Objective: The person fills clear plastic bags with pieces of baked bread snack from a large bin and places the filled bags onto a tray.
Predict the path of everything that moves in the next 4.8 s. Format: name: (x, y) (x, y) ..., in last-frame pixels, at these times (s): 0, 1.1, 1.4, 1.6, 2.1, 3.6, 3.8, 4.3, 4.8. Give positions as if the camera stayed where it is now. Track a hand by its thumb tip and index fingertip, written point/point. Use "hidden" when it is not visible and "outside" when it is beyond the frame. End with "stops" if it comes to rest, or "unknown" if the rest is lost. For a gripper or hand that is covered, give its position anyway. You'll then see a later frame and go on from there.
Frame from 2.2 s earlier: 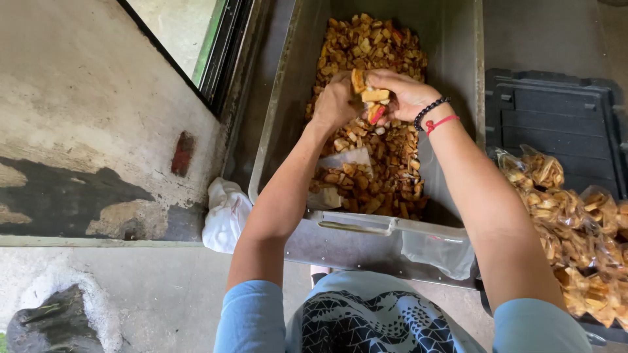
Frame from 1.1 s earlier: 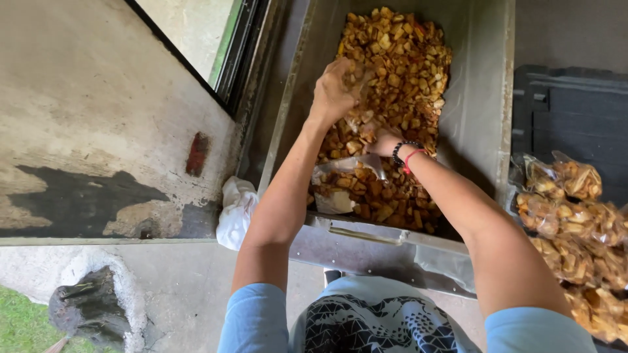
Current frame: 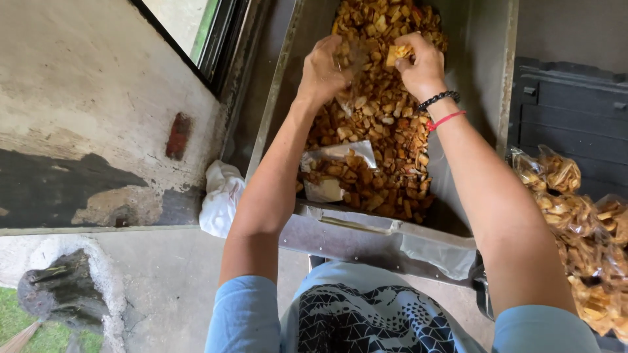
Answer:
clear plastic snack bag: (349, 74) (356, 65) (372, 93) (385, 105) (404, 69) (372, 52) (368, 50) (384, 39) (390, 36)
left hand: (354, 67)/(336, 32) (357, 60)/(345, 25) (373, 92)/(376, 65) (393, 98)/(393, 80) (383, 64)/(363, 4) (375, 49)/(365, 36) (376, 60)/(361, 34) (392, 49)/(376, 20) (394, 83)/(373, 35)
right hand: (393, 60)/(399, 36) (410, 121)/(406, 111) (413, 63)/(416, 55) (390, 68)/(390, 61) (433, 59)/(426, 65) (402, 138)/(396, 128) (398, 130)/(394, 119) (397, 141)/(391, 129) (410, 111)/(408, 107)

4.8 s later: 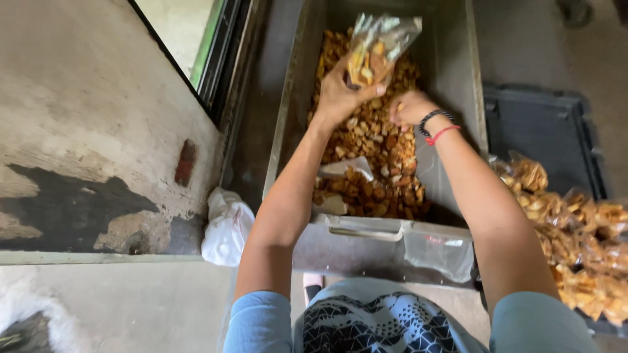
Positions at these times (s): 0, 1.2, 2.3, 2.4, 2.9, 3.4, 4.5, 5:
clear plastic snack bag: (376, 51) (389, 58) (547, 130) (546, 147) hidden hidden (610, 194) (610, 194)
clear plastic snack bag: hidden hidden hidden hidden hidden hidden (325, 139) (366, 53)
left hand: (384, 90)/(359, 51) (388, 98)/(378, 56) (369, 134)/(362, 107) (352, 143)/(346, 119) (347, 132)/(342, 123) (347, 138)/(345, 133) (323, 126)/(327, 117) (343, 73)/(347, 70)
right hand: (394, 119)/(392, 115) (396, 31)/(377, 10) (580, 131)/(585, 138) (563, 141)/(570, 147) (553, 126)/(556, 123) (377, 106)/(380, 91) (363, 111)/(362, 94) (377, 66)/(371, 64)

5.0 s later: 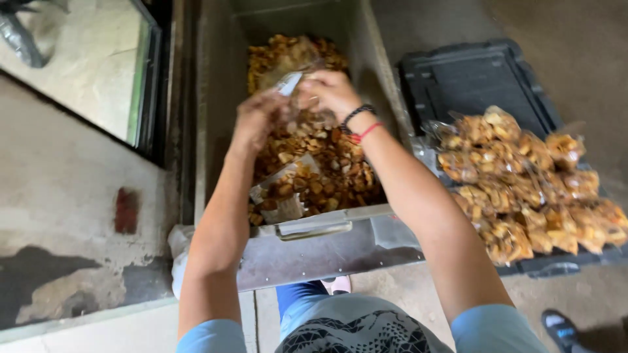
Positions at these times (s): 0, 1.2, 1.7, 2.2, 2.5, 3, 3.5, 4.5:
clear plastic snack bag: (292, 78) (310, 116) (294, 114) (260, 87) (257, 86) (277, 107) (287, 128) (297, 124)
handful of baked bread pieces: hidden hidden hidden hidden hidden (336, 101) (302, 123) (304, 104)
left hand: (277, 100)/(281, 97) (299, 106)/(298, 106) (278, 117)/(274, 101) (238, 85)/(237, 85) (239, 94)/(249, 82) (265, 103)/(265, 102) (291, 125)/(289, 97) (297, 119)/(291, 99)
right hand: (305, 87)/(301, 86) (323, 99)/(328, 102) (305, 95)/(313, 99) (267, 161)/(275, 145) (270, 165)/(276, 156) (309, 98)/(313, 91) (282, 104)/(285, 105) (297, 99)/(298, 93)

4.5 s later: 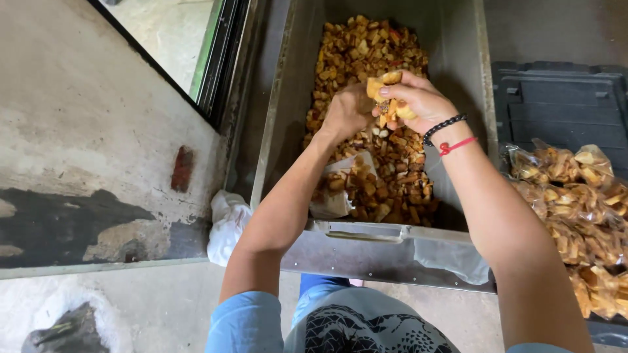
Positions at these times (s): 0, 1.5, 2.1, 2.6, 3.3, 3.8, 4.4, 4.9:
clear plastic snack bag: (371, 118) (367, 100) (371, 95) (375, 103) (378, 115) (371, 142) (398, 105) (412, 96)
left hand: (372, 112)/(371, 89) (365, 109)/(369, 73) (368, 105)/(364, 69) (366, 109)/(370, 75) (384, 107)/(392, 77) (375, 107)/(386, 68) (389, 83)/(378, 46) (408, 136)/(417, 98)
right hand: (383, 92)/(384, 85) (394, 165)/(397, 144) (409, 182)/(403, 168) (405, 135)/(402, 124) (398, 112)/(387, 104) (386, 130)/(379, 124) (406, 85)/(408, 84) (418, 83)/(427, 71)

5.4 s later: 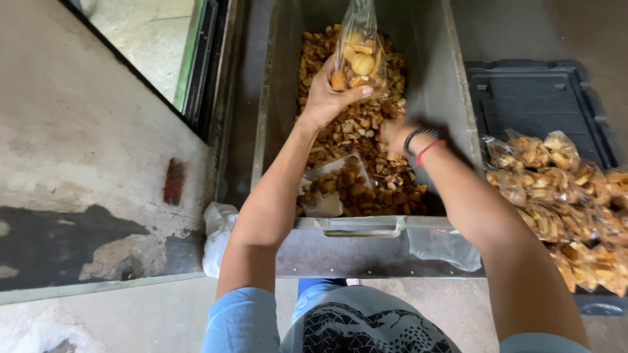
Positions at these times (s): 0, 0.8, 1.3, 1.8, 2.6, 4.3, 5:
clear plastic snack bag: (358, 57) (359, 61) (366, 57) (371, 64) (367, 65) (554, 89) (590, 133)
left hand: (370, 92)/(353, 53) (371, 97)/(341, 48) (365, 98)/(337, 50) (359, 100)/(341, 52) (376, 103)/(360, 56) (369, 79)/(369, 69) (389, 100)/(389, 83)
right hand: (401, 155)/(389, 140) (393, 190)/(379, 183) (382, 151)/(379, 148) (394, 54)/(395, 38) (379, 17)/(378, 14) (587, 75)/(583, 77) (587, 132)/(583, 131)

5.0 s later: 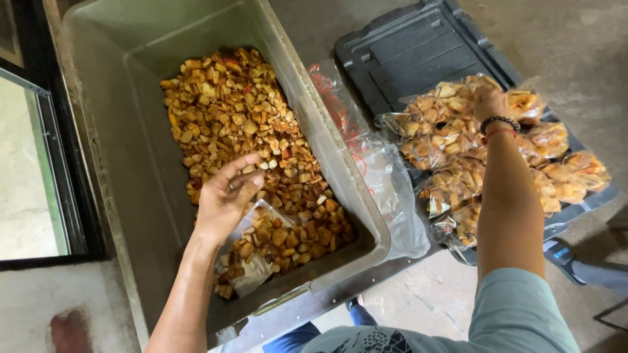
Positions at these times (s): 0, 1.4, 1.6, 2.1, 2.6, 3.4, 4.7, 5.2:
clear plastic snack bag: (481, 93) (450, 166) stops
clear plastic snack bag: hidden (248, 242) (248, 242) (244, 240) (215, 233) (208, 169) (208, 193) (214, 186)
left hand: (259, 181)/(255, 157) (241, 230)/(233, 227) (234, 229)/(231, 230) (236, 227)/(236, 223) (228, 206)/(226, 195) (175, 165)/(177, 155) (199, 163)/(202, 161) (205, 161)/(206, 161)
right hand: (480, 89)/(476, 87) (262, 172)/(259, 162) (261, 175)/(257, 164) (259, 203)/(253, 182) (241, 209)/(251, 197) (226, 155)/(230, 149) (213, 177)/(217, 166) (213, 178)/(216, 156)

